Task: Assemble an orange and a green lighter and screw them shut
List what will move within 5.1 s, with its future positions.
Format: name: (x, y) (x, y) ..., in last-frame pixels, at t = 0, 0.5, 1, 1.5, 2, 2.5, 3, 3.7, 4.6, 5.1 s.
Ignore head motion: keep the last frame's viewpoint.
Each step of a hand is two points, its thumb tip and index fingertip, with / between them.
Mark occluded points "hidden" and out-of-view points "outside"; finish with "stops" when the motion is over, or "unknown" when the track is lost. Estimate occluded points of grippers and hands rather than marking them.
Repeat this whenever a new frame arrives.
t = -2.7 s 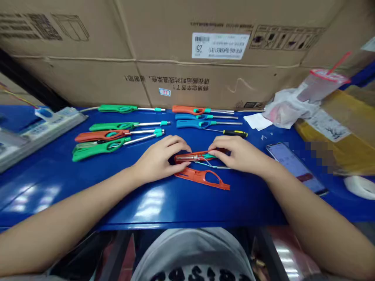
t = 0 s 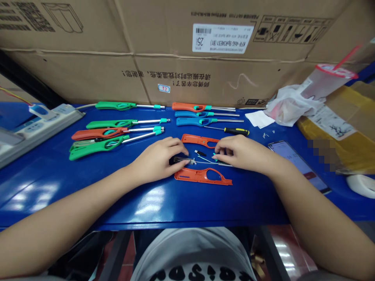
orange lighter base half: (202, 176) (202, 176) (202, 176) (202, 176) (202, 176) (199, 174) (197, 173) stops
teal lighter trigger: (215, 158) hidden hidden hidden hidden (207, 158) (218, 154) (198, 161) (197, 160) (208, 169)
clear gas cartridge: (184, 160) (189, 159) (191, 160) (190, 162) (180, 151) (190, 152) stops
metal nozzle tube with wired igniter: (223, 164) (211, 162) (202, 162) (202, 163) (213, 160) (198, 159) stops
left hand: (188, 161)/(190, 157) (188, 160)/(194, 160) (189, 162)/(198, 160) (187, 162)/(194, 161) (183, 153)/(190, 150) (192, 182)/(191, 172) (191, 181)/(188, 171) (195, 165)/(199, 159) (195, 159)/(194, 165) (194, 179)/(196, 168)
right hand: (215, 157)/(220, 157) (200, 163)/(200, 163) (202, 161)/(204, 164) (205, 162)/(204, 167) (212, 152)/(211, 154) (203, 161)/(205, 164) (223, 154)/(219, 153) (207, 159)/(200, 158) (200, 166)/(195, 160) (214, 172)/(212, 171)

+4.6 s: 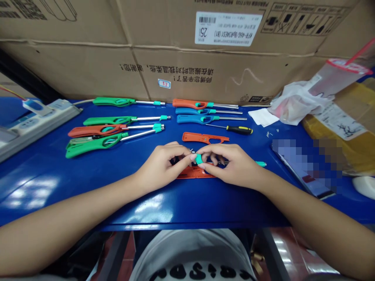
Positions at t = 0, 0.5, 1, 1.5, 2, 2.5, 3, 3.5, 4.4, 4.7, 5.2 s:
teal lighter trigger: (199, 159) (210, 168) (204, 168) (202, 169) (202, 169) (203, 169) (201, 168) (204, 169) stops
clear gas cartridge: (191, 151) (191, 151) (191, 151) (191, 151) (191, 151) (191, 151) (191, 151) (191, 151) (181, 152) (179, 149) (184, 147)
metal nozzle tube with wired igniter: (224, 163) (224, 163) (224, 163) (224, 163) (224, 163) (224, 163) (224, 163) (224, 163) (230, 162) (230, 160) (227, 153)
left hand: (197, 158)/(195, 164) (195, 179)/(197, 168) (195, 178)/(196, 168) (195, 177)/(196, 168) (196, 177)/(197, 166) (195, 177)/(197, 168) (195, 176)/(197, 168) (195, 177)/(197, 168) (187, 154)/(190, 150) (185, 151)/(187, 148) (194, 177)/(191, 165)
right hand: (201, 166)/(196, 159) (216, 172)/(214, 171) (209, 174)/(207, 168) (213, 171)/(214, 176) (208, 173)/(203, 169) (207, 172)/(204, 172) (203, 172)/(202, 169) (207, 172)/(204, 172) (227, 161)/(227, 162) (227, 161)/(225, 163) (228, 157)/(226, 157)

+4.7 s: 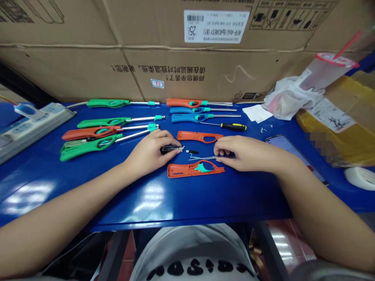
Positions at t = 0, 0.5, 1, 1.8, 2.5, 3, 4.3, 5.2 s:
orange lighter base half: (193, 169) (193, 169) (188, 163) (188, 163) (187, 165) (185, 166) (186, 170) (187, 172)
teal lighter trigger: (201, 168) (201, 167) (196, 162) (195, 160) (195, 163) (193, 163) (194, 166) (196, 168)
metal nozzle tube with wired igniter: (224, 157) (219, 150) (219, 155) (218, 163) (213, 162) (212, 159) (217, 166) (218, 167)
left hand: (180, 149)/(181, 147) (188, 175)/(185, 164) (181, 166)/(180, 161) (181, 166)/(182, 161) (185, 155)/(189, 156) (186, 158)/(194, 157) (186, 163)/(195, 161) (187, 168)/(195, 166)
right hand: (221, 158)/(220, 160) (221, 154)/(220, 154) (225, 157)/(218, 161) (220, 161)/(218, 170) (208, 157)/(206, 160) (205, 156)/(202, 160) (211, 170)/(208, 172) (211, 170)/(208, 174)

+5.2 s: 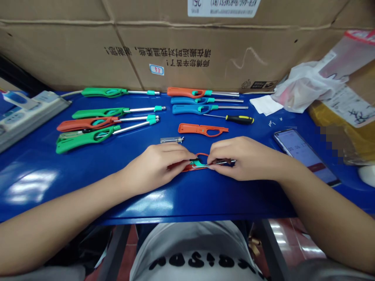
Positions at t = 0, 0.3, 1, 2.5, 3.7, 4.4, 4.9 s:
orange lighter base half: (189, 167) (189, 168) (188, 167) (187, 174) (190, 159) stops
teal lighter trigger: (198, 163) (197, 164) (200, 162) (202, 165) (201, 157) stops
metal nozzle tube with wired igniter: (221, 162) (220, 162) (224, 163) (221, 164) (215, 160) stops
left hand: (189, 163)/(197, 161) (189, 163)/(196, 162) (186, 161)/(196, 160) (185, 184)/(196, 168) (188, 163)/(196, 153) stops
right hand: (214, 166)/(210, 170) (207, 164)/(205, 168) (216, 163)/(213, 169) (215, 166)/(215, 171) (211, 158)/(214, 162) (212, 156)/(215, 160) (212, 155)/(214, 159)

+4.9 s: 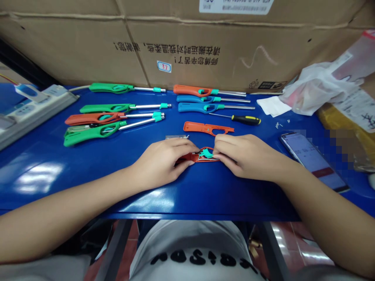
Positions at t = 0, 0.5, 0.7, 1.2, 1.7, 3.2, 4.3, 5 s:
metal nozzle tube with wired igniter: (219, 158) (218, 158) (218, 159) (218, 158) (218, 159) (218, 159) (227, 157) (226, 156)
left hand: (192, 159)/(200, 155) (191, 159)/(199, 154) (191, 160)/(199, 154) (191, 160)/(200, 154) (191, 159)/(199, 153) (195, 154)/(199, 153) (197, 152)/(198, 151) (199, 156)/(203, 154)
right hand: (217, 154)/(218, 159) (217, 155)/(218, 159) (216, 155)/(217, 158) (216, 153)/(218, 156) (216, 154)/(218, 157) (218, 155)/(218, 159) (211, 156)/(208, 155) (206, 158)/(200, 155)

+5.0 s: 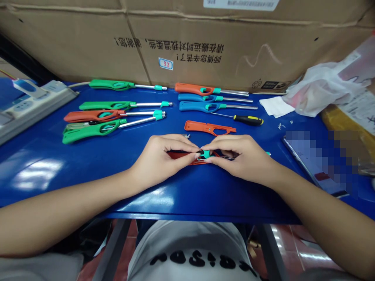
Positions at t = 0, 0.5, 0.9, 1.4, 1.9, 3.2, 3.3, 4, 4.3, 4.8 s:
left hand: (201, 157)/(205, 154) (198, 157)/(205, 155) (198, 157)/(203, 155) (202, 174)/(203, 155) (198, 165)/(199, 155) (197, 164)/(202, 155) (196, 164)/(203, 155) (192, 165)/(204, 152) (196, 169)/(208, 156) (199, 163)/(202, 160)
right hand: (208, 159)/(201, 155) (210, 159)/(200, 155) (210, 159)/(200, 153) (212, 158)/(207, 154) (209, 157)/(210, 151) (217, 158)/(216, 164) (216, 158)/(217, 164) (214, 161)/(215, 167) (212, 160)/(216, 151) (207, 162)/(208, 157)

